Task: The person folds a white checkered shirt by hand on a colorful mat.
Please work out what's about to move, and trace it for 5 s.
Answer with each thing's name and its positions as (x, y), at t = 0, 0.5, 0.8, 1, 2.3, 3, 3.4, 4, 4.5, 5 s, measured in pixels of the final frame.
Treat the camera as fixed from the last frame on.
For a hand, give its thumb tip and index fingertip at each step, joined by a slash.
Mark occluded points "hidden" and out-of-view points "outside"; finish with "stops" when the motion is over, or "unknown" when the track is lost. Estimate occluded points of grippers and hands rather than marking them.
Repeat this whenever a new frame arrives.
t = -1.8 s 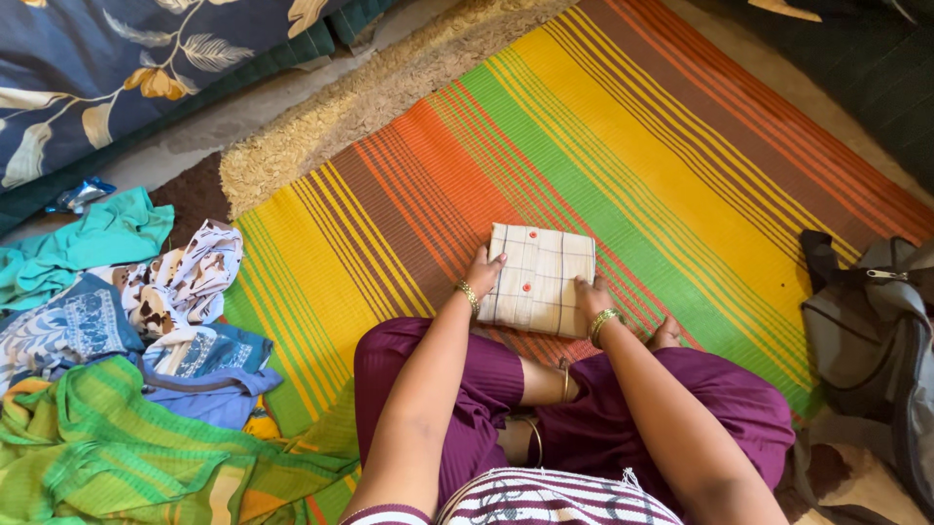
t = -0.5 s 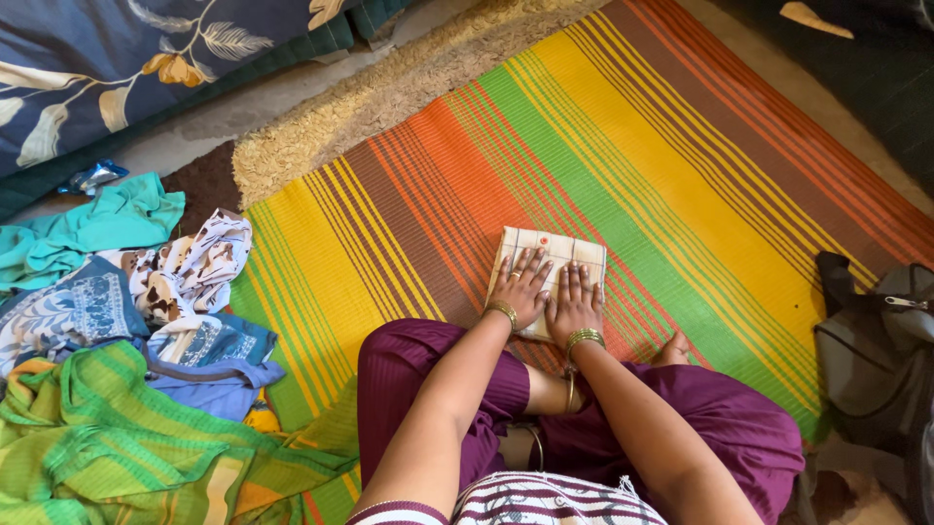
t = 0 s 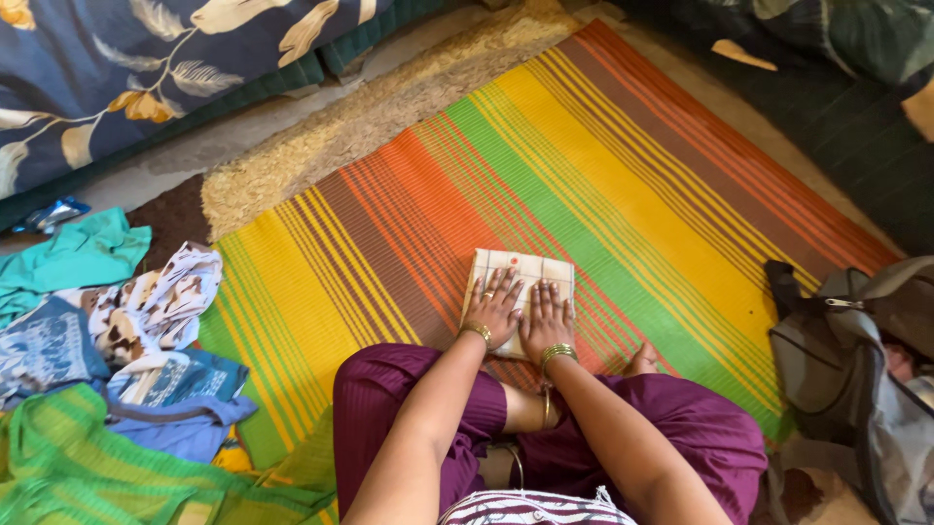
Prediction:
white checkered shirt: (520, 302) (517, 303) (520, 306) (521, 307) (519, 308) (516, 296) (518, 296) (515, 299) (525, 306) (530, 276)
left hand: (518, 309)/(519, 280) (517, 309)/(519, 280) (518, 309)/(520, 280) (518, 308)/(521, 278) (518, 313)/(520, 285) (517, 314)/(500, 279) (511, 306)/(474, 271) (490, 283)/(452, 264) (491, 270)/(487, 285) (467, 286)/(479, 287)
right hand: (522, 314)/(536, 287) (521, 315)/(536, 285) (521, 305)/(531, 275) (514, 304)/(524, 275) (524, 283)/(543, 256) (526, 323)/(553, 296) (534, 328)/(547, 330) (554, 292)/(567, 291) (556, 288)/(561, 286) (605, 298)/(594, 288)

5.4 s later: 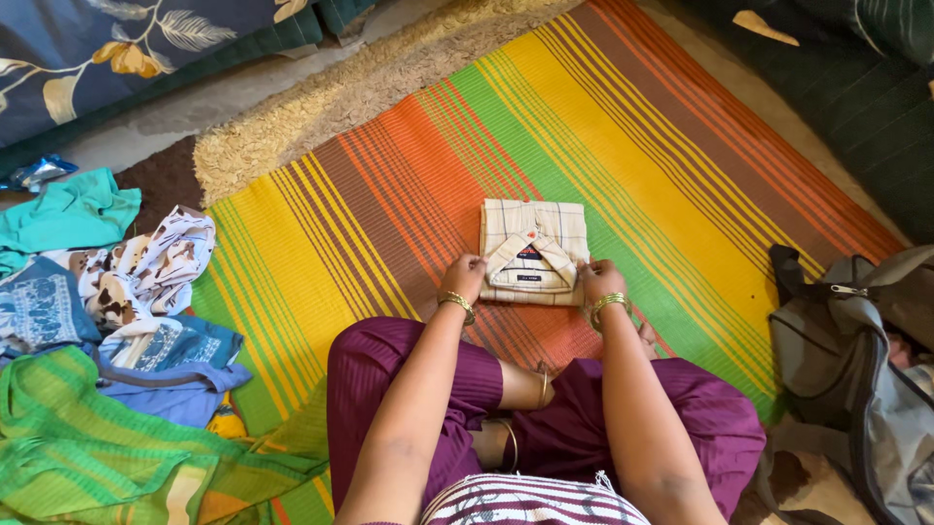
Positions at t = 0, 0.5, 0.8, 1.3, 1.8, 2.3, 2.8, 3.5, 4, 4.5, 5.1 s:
white checkered shirt: (533, 252) (534, 254) (534, 251) (539, 256) (540, 256) (543, 263) (539, 264) (533, 266) (533, 266) (537, 270) (525, 271)
left hand: (484, 259)/(480, 267) (494, 255)/(492, 255) (493, 272)/(487, 272) (508, 266)/(500, 242) (531, 283)/(533, 250) (531, 284)/(526, 253) (527, 289)/(522, 256) (521, 326)/(496, 282) (523, 344)/(494, 296) (548, 322)/(554, 279) (499, 287)/(526, 263)
right hand: (578, 265)/(592, 268) (587, 252)/(592, 260) (579, 267)/(582, 276) (569, 272)/(577, 258) (540, 260)/(555, 231) (534, 270)/(547, 242) (531, 279)/(544, 249) (530, 337)/(553, 298) (546, 318)/(557, 302) (568, 285)/(565, 276) (497, 291)/(516, 261)

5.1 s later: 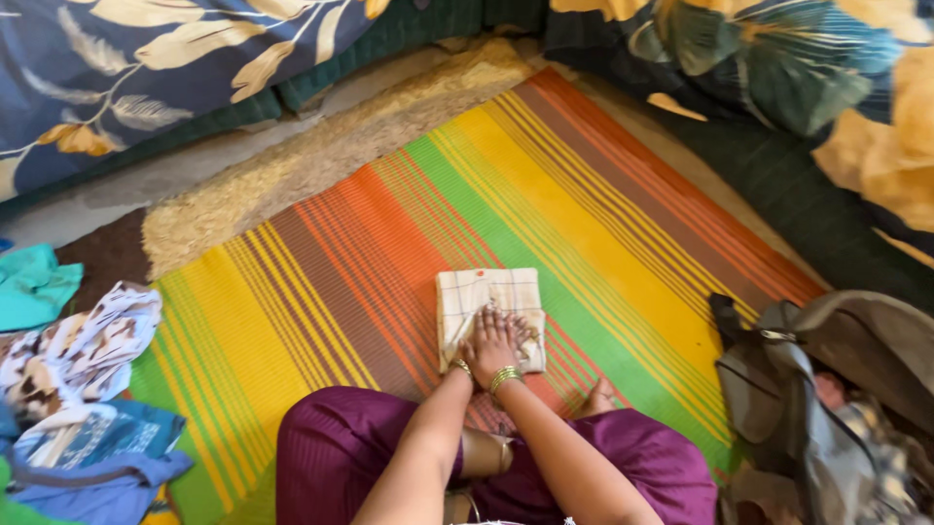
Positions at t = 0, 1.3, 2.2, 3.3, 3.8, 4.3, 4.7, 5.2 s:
left hand: (465, 336)/(491, 311) (528, 361)/(517, 312) (520, 376)/(525, 339) (514, 377)/(508, 354) (516, 379)/(511, 355) (505, 379)/(520, 342) (500, 385)/(516, 348) (458, 362)/(457, 359)
right hand: (464, 340)/(480, 309) (433, 307)/(463, 269) (381, 357)/(380, 315) (483, 298)/(511, 280) (491, 312)/(513, 291) (489, 349)/(520, 325) (481, 374)/(516, 344) (513, 345)/(521, 333)

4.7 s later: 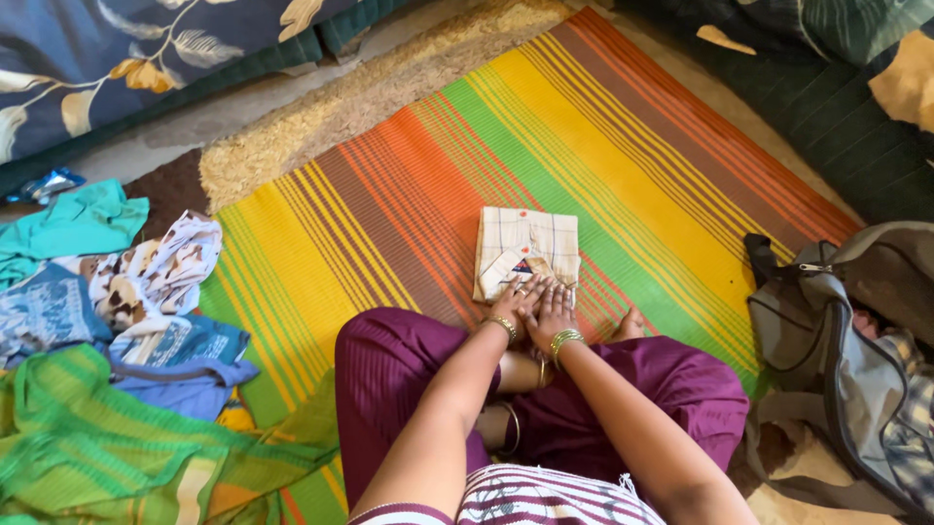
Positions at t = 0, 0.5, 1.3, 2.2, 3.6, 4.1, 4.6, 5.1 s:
left hand: (539, 320)/(556, 286) (502, 295)/(499, 293) (505, 305)/(504, 288) (508, 303)/(504, 290) (485, 276)/(461, 267) (486, 280)/(468, 276) (500, 284)/(465, 273) (503, 284)/(468, 270)
right hand: (521, 309)/(554, 284) (554, 281)/(561, 271) (523, 307)/(524, 298) (521, 307)/(522, 300) (534, 277)/(526, 275) (598, 269)/(624, 267) (645, 230)/(716, 218) (552, 284)/(577, 262)

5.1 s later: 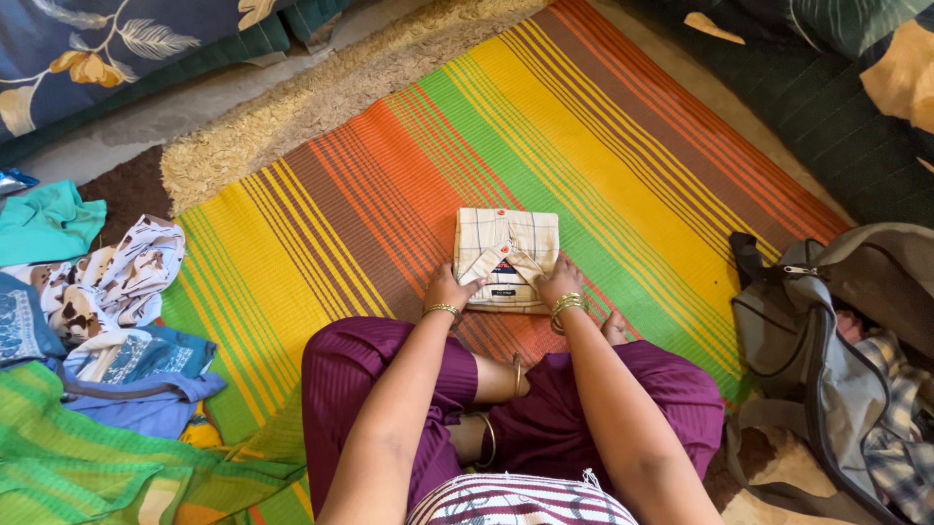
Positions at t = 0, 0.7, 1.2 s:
left hand: (486, 281)/(450, 266) (486, 279)/(465, 272) (478, 268)/(465, 253)
right hand: (537, 279)/(564, 256) (541, 264)/(557, 270) (542, 255)/(531, 262)

